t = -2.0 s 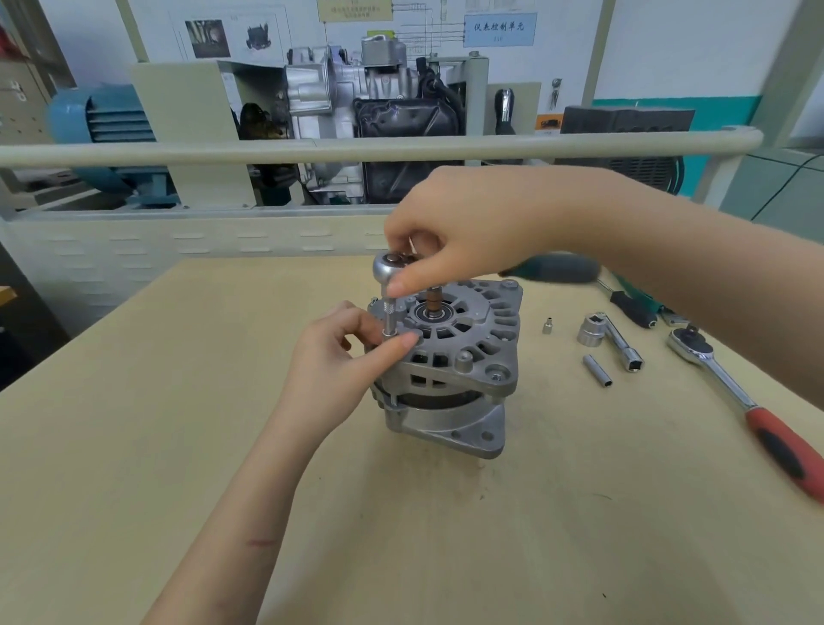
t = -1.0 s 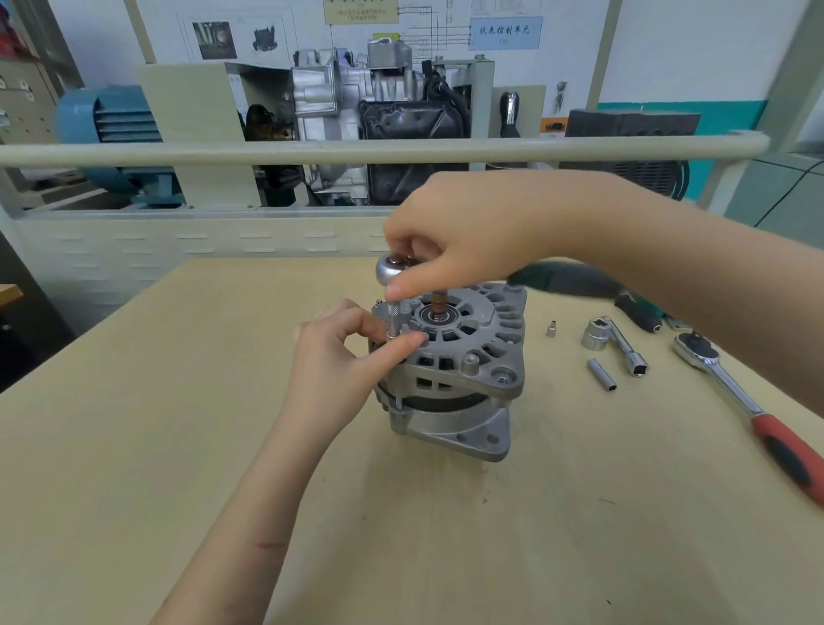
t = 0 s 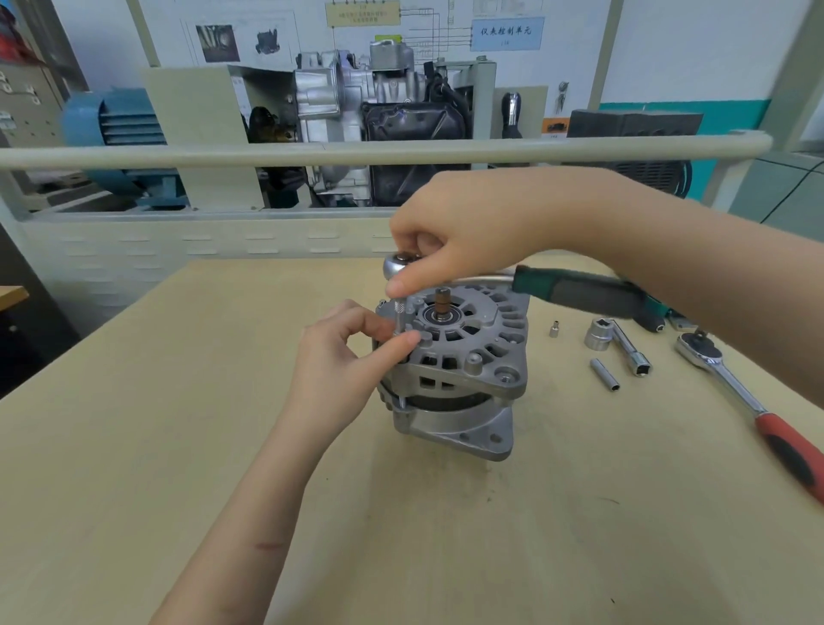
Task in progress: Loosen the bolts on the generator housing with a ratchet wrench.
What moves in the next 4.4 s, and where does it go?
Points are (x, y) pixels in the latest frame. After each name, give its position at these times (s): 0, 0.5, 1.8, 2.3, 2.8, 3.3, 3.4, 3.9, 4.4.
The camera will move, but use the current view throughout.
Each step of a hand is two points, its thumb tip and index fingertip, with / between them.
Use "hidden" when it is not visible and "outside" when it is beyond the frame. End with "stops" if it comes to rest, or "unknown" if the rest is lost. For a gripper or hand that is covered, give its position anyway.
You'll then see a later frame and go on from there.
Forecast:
right hand: (376, 286)/(411, 264) (375, 279)/(417, 264) (383, 282)/(375, 264) (380, 282)/(386, 266) (370, 280)/(387, 268) (367, 276)/(381, 261) (359, 272)/(390, 251) (360, 273)/(389, 258) (390, 277)/(387, 265)

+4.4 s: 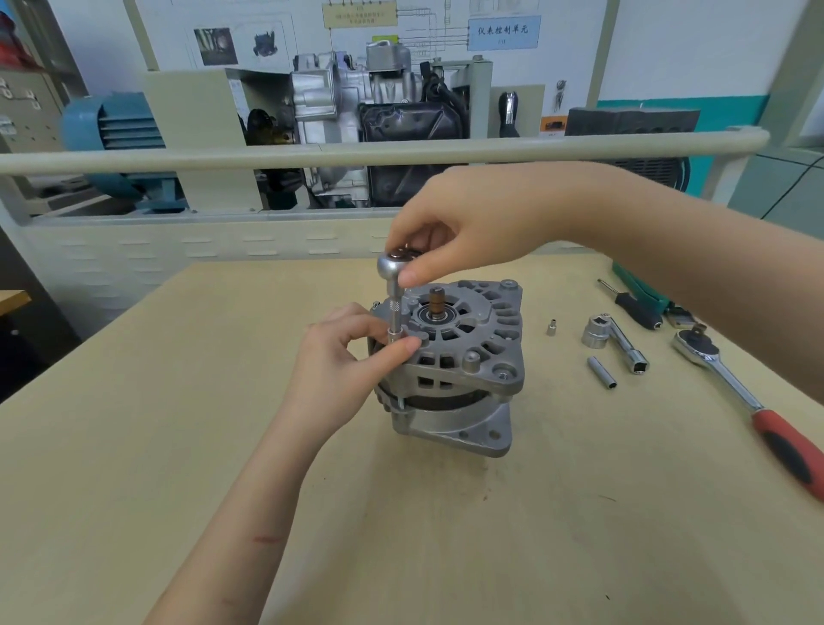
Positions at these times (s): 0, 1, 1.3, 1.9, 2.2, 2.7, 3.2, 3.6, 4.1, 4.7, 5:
green-handled ratchet wrench with socket: (391, 264) (379, 260) (385, 260) (383, 261) (382, 255) (381, 258) (378, 261) (381, 256) (380, 255) (376, 259) (372, 256)
left hand: (416, 337)/(402, 348) (397, 328)/(395, 340) (404, 328)/(388, 344) (406, 331)/(402, 336) (411, 327)/(386, 345) (412, 322)/(388, 344) (414, 324)/(390, 342) (400, 319)/(386, 338) (401, 326)/(386, 339) (405, 327)/(395, 337) (403, 322)/(383, 337)
right hand: (382, 278)/(380, 265) (375, 272)/(371, 262) (367, 271)/(402, 254) (371, 271)/(378, 257) (360, 270)/(401, 258) (360, 276)/(396, 260) (359, 279)/(387, 257) (358, 275)/(395, 257) (355, 276)/(400, 256) (356, 276)/(379, 255) (348, 274)/(375, 256)

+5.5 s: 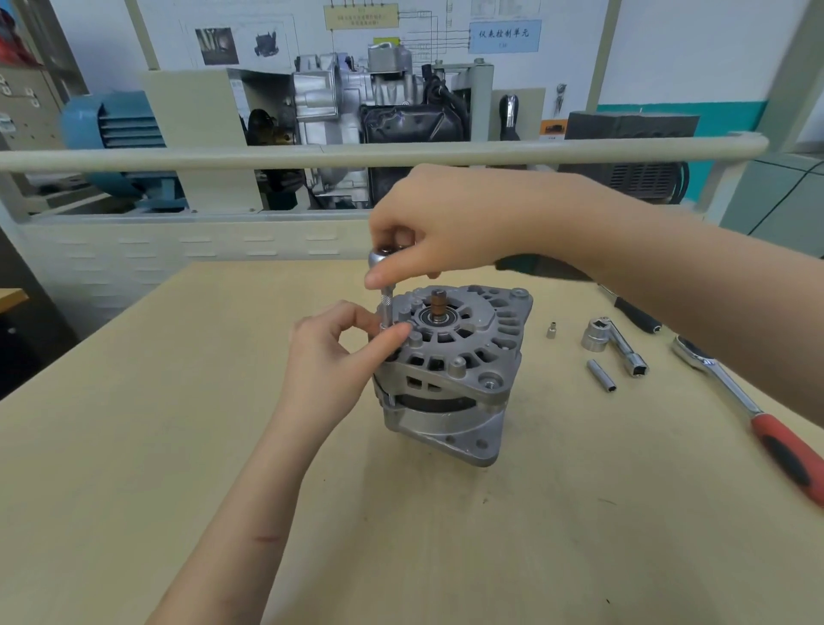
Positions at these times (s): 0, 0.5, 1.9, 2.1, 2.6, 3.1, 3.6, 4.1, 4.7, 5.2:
left hand: (405, 323)/(383, 341) (403, 326)/(383, 341) (399, 326)/(390, 342) (399, 324)/(390, 340) (404, 323)/(390, 340) (404, 323)/(389, 336) (401, 324)/(389, 334) (404, 320)/(392, 338) (399, 320)/(392, 330) (403, 323)/(398, 328)
right hand: (351, 277)/(378, 259) (345, 281)/(370, 262) (367, 265)/(377, 256) (361, 272)/(395, 258) (361, 266)/(395, 255) (361, 267)/(400, 250) (360, 266)/(380, 248) (358, 261)/(397, 252) (357, 271)/(388, 250) (360, 274)/(372, 253)

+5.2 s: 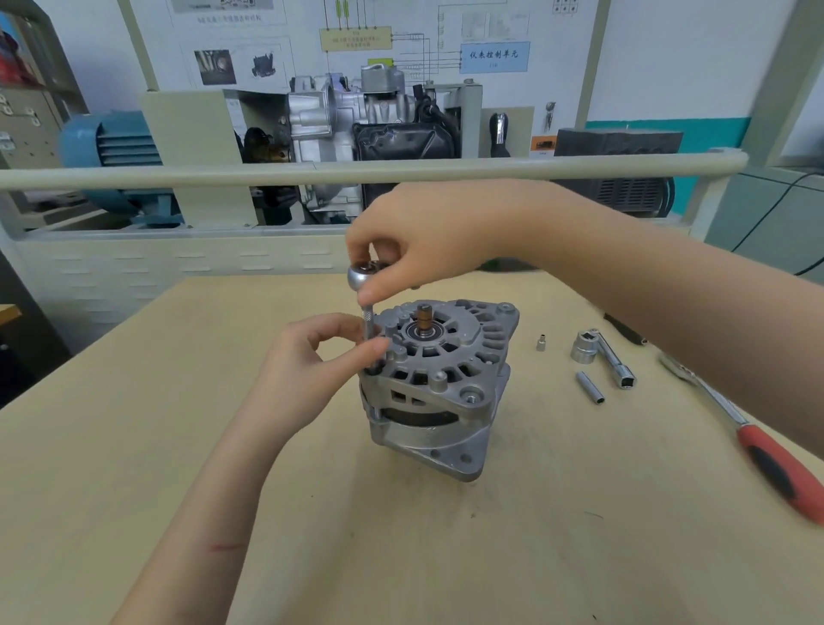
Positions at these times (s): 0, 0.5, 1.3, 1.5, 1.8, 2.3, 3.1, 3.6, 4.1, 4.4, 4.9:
left hand: (388, 338)/(383, 343) (383, 341)/(388, 339) (389, 334)/(368, 344) (382, 340)/(381, 345) (389, 341)/(369, 355) (385, 339)/(371, 353) (379, 336)/(376, 341) (384, 341)/(382, 346) (384, 336)/(379, 340) stops
right hand: (344, 291)/(357, 269) (345, 285)/(349, 273) (332, 290)/(364, 273) (347, 285)/(345, 277) (352, 279)/(366, 274) (347, 282)/(396, 270) (354, 279)/(342, 269) (348, 282)/(343, 271) (348, 281)/(349, 270) (340, 283)/(359, 270) (340, 288)/(355, 270)

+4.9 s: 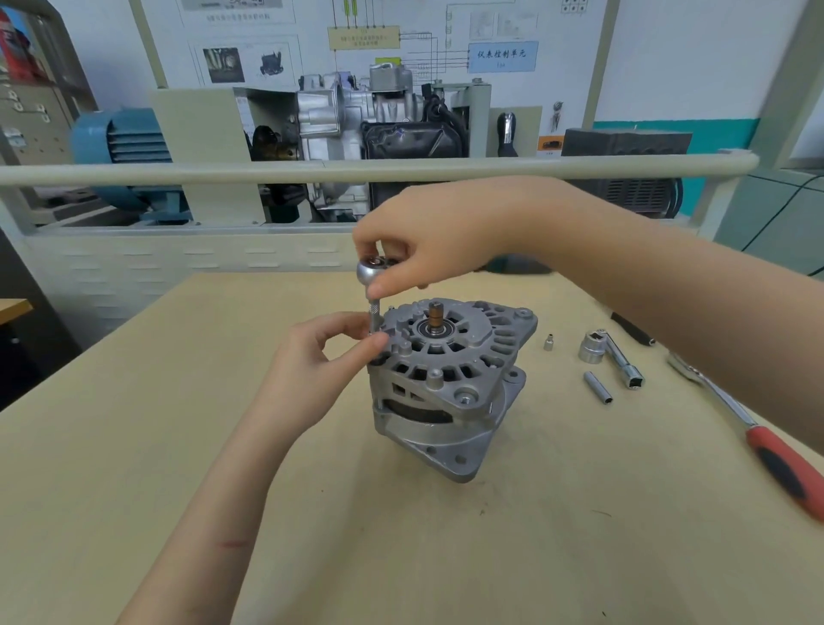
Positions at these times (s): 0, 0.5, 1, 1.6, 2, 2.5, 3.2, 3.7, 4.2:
left hand: (388, 332)/(390, 335) (390, 333)/(388, 336) (392, 333)/(392, 334) (389, 333)/(394, 340) (395, 329)/(391, 339) (391, 332)/(390, 346) (397, 332)/(360, 356) stops

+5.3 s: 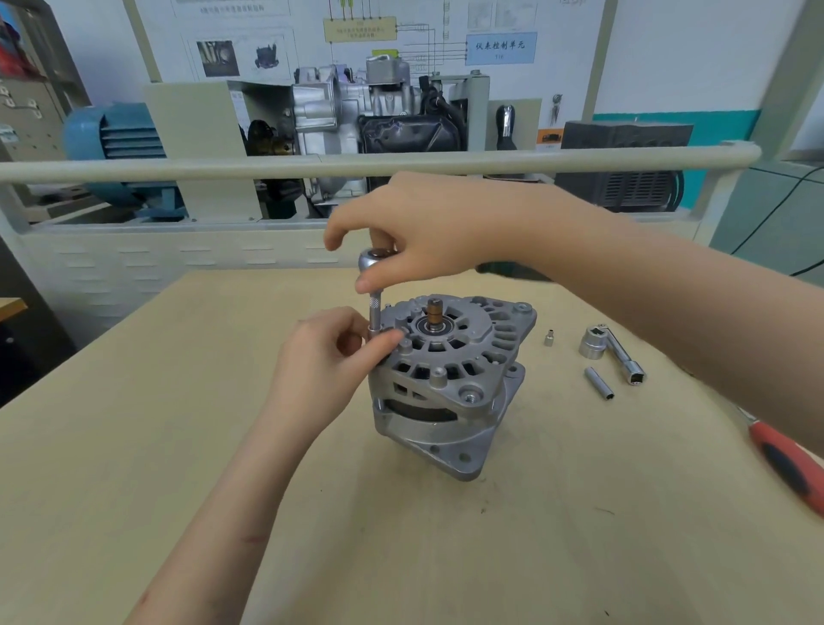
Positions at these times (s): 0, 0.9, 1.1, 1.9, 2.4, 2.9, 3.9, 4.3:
left hand: (396, 327)/(360, 354) (391, 321)/(359, 349) (387, 325)/(363, 356) (390, 330)/(379, 354) stops
right hand: (343, 280)/(323, 242) (333, 280)/(319, 241) (339, 284)/(318, 250) (361, 268)/(361, 265) (358, 275)/(355, 261) (354, 278)/(354, 268) (351, 279)/(354, 266) (353, 279)/(365, 260)

